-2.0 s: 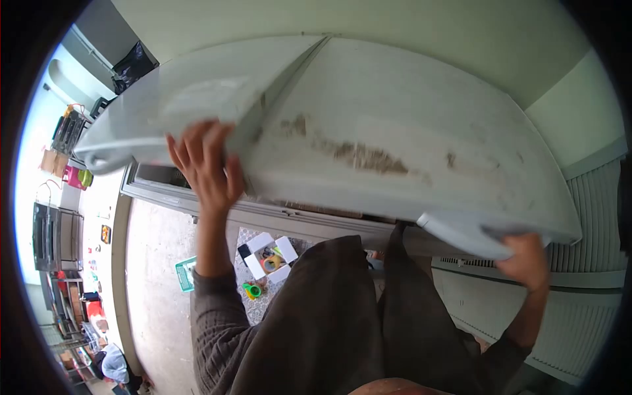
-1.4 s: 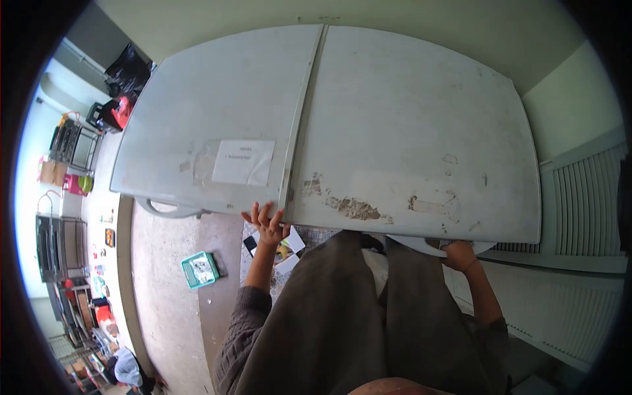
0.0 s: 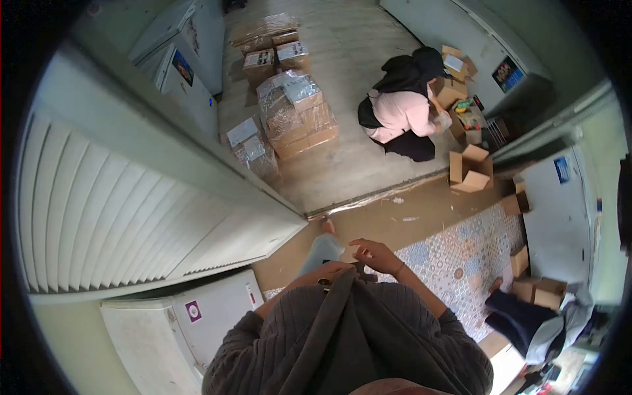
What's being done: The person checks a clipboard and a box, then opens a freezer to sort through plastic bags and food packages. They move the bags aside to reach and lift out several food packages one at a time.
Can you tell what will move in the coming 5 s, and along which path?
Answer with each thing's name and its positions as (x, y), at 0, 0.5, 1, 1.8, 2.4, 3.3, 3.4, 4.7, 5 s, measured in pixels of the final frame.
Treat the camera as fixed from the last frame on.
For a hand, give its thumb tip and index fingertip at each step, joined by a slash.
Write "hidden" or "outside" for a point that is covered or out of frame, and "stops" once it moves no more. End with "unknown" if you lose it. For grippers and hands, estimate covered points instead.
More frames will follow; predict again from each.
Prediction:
wooden clipboard with papers: hidden (131, 151) (131, 151) (130, 156) (127, 169) outside outside outside outside
open cardboard box: hidden (123, 104) (123, 104) (123, 104) (125, 93) outside outside outside outside
black pen: hidden hidden (128, 108) (122, 138) (133, 61) outside outside outside outside
left hand: (350, 272)/(354, 269) (324, 125)/(320, 123) (234, 101)/(231, 104) (140, 166)/(146, 162) (143, 173)/(147, 178) outside/(256, 4) outside outside outside
right hand: (357, 257)/(352, 245) (338, 127)/(334, 121) (247, 86)/(244, 87) (137, 142)/(138, 140) (141, 74)/(139, 69) outside outside outside outside

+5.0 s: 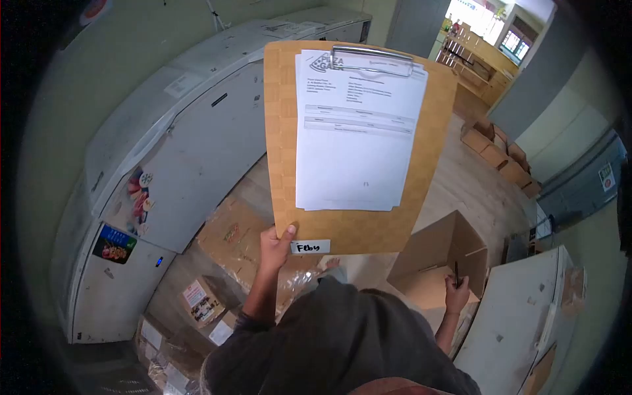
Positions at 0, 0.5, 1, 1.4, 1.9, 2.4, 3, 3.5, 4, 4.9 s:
wooden clipboard with papers: (355, 148) (356, 58) (325, 39) (264, 53) (247, 70) (272, 42) stops
open cardboard box: (439, 262) (442, 160) (419, 65) (345, 19) (271, 17) (265, 17) stops
black pen: (456, 275) (462, 159) (427, 61) (363, 7) outside (349, 24) outside hidden hidden hidden
small stained white freezer lid: hidden hidden (317, 12) (317, 12) (317, 12) (313, 33) (315, 3) outside outside (321, 8)
left hand: (291, 225)/(296, 225) (326, 88)/(328, 97) (326, 53)/(327, 59) (271, 52)/(273, 57) (259, 71)/(254, 76) (313, 14)/(311, 16) (316, 12)/(314, 6) outside unknown
right hand: (449, 278)/(458, 280) (456, 166)/(465, 171) (425, 69)/(433, 67) (361, 16)/(367, 14) outside (350, 32)/(350, 30) outside (317, 33)/(317, 34) unknown

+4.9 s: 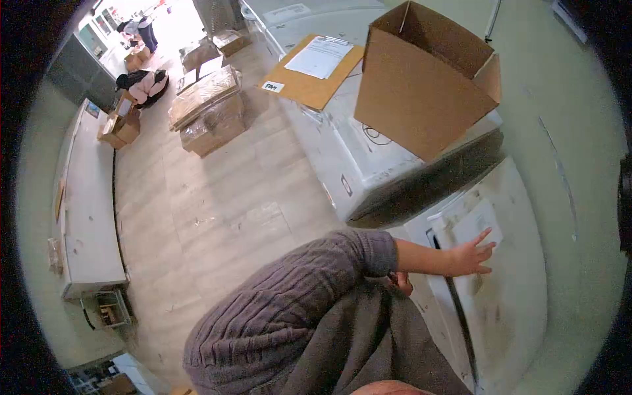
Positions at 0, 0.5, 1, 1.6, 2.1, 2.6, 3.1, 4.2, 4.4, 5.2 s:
wooden clipboard with papers: (313, 70) (313, 70) (313, 70) (310, 59) (313, 59) (312, 63) (312, 63) (312, 63) (312, 63) (308, 54)
open cardboard box: (427, 79) (427, 79) (427, 79) (427, 79) (427, 79) (427, 79) (427, 79) (427, 79) (427, 79) (405, 67)
black pen: hidden hidden hidden hidden (358, 56) (355, 57) (364, 56) (363, 55) (365, 57) (406, 9)
small stained white freezer lid: (494, 272) (387, 89) (387, 89) (387, 89) (387, 89) (387, 89) (387, 89) (387, 89) (387, 89) hidden
left hand: (477, 272)/(494, 268) (336, 165)/(347, 149) unknown

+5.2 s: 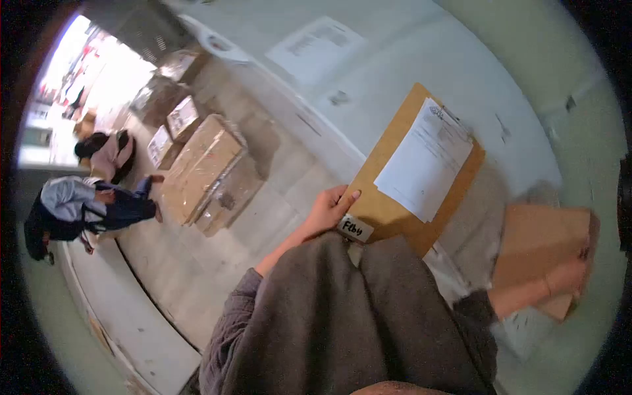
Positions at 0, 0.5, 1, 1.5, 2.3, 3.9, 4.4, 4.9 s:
wooden clipboard with papers: (415, 173) (190, 82) (186, 21) (228, 8) (226, 0) outside stops
open cardboard box: (543, 257) (479, 64) outside outside stops
black pen: (583, 257) (501, 15) outside outside outside hidden outside outside
left hand: (354, 193)/(357, 198) (162, 126)/(170, 125) (151, 42)/(157, 44) (189, 11)/(187, 16) (189, 9)/(194, 15) unknown
right hand: (584, 243)/(587, 253) outside outside outside outside unknown

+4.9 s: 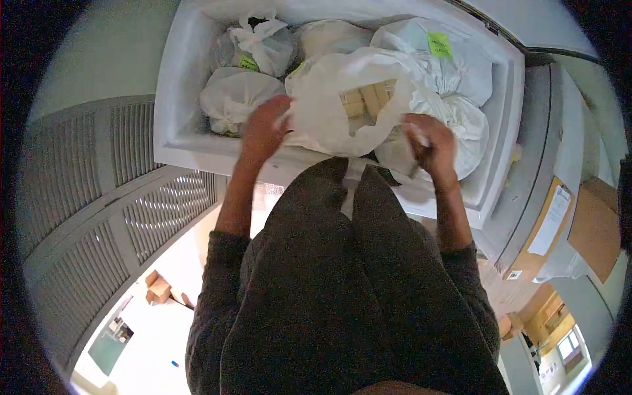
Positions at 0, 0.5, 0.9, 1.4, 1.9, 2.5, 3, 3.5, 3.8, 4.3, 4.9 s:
black pen: (419, 158) (446, 106) (399, 158) (390, 149) (359, 109) (378, 114) (398, 89) (430, 67) (441, 67) (518, 161) (436, 125)
loose white plastic bag with yellow label: (348, 101) (357, 97) (346, 100) (363, 96) (376, 93) (373, 94) (363, 94) (359, 93) (357, 91) (329, 77) (248, 74)
knotted white plastic bag with yellow label: (456, 136) (456, 136) (456, 136) (456, 136) (456, 136) (456, 136) (456, 136) (456, 136) (456, 136) (456, 136) (442, 134)
left hand: (290, 122)/(289, 101) (321, 144)/(318, 107) (386, 118)/(387, 88) (378, 130)/(378, 129) (361, 122)/(365, 107) (364, 110)/(375, 85) (364, 106)/(379, 88) (370, 141)/(388, 131) (384, 132)/(403, 112) (300, 63)/(300, 50) (244, 52)/(243, 55)
right hand: (406, 128)/(413, 111) (440, 106)/(450, 85) (397, 142)/(390, 129) (397, 111)/(396, 101) (366, 128)/(365, 110) (379, 117)/(382, 105) (383, 96)/(388, 84) (414, 74)/(422, 79) (423, 69)/(429, 73) (504, 148)/(501, 145) (429, 126)/(459, 130)

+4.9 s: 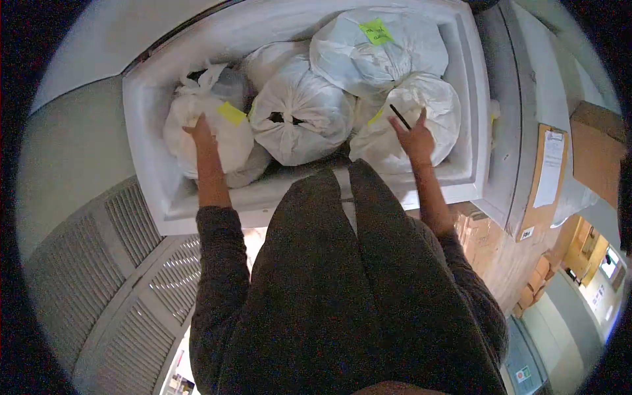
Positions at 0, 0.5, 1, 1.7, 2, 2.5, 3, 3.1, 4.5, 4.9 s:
black pen: (400, 118) (427, 106) (231, 94) (376, 77) (369, 64) (224, 159) (390, 115) (409, 112) (401, 120) (365, 98)
knotted white plastic bag with yellow label: (410, 123) (381, 121) (265, 94) (277, 59) stops
large white plastic bag with green label: (377, 51) (377, 51) (377, 51) (390, 47) (391, 43) (268, 139) (263, 146) (270, 142) (312, 117) (312, 117)
round white plastic bag with yellow label: hidden hidden (405, 118) (405, 118) (405, 118) (405, 118) (405, 118) (399, 114) (334, 37) (358, 52)
left hand: (197, 115)/(198, 115) (268, 134)/(237, 119) (262, 108)/(247, 93) (379, 83)/(384, 50) (354, 65)/(357, 52) (226, 155)/(209, 137) (227, 164)/(225, 137) (241, 140)/(237, 110) (314, 61)/(313, 36) (325, 88)/(319, 69)
right hand: (392, 123)/(426, 113) (398, 122)/(401, 100) (257, 98)/(248, 66) (386, 83)/(392, 60) (378, 72)/(383, 64) (248, 158)/(249, 138) (372, 102)/(389, 98) (399, 118)/(421, 117) (402, 125)/(405, 125) (366, 109)/(370, 111)

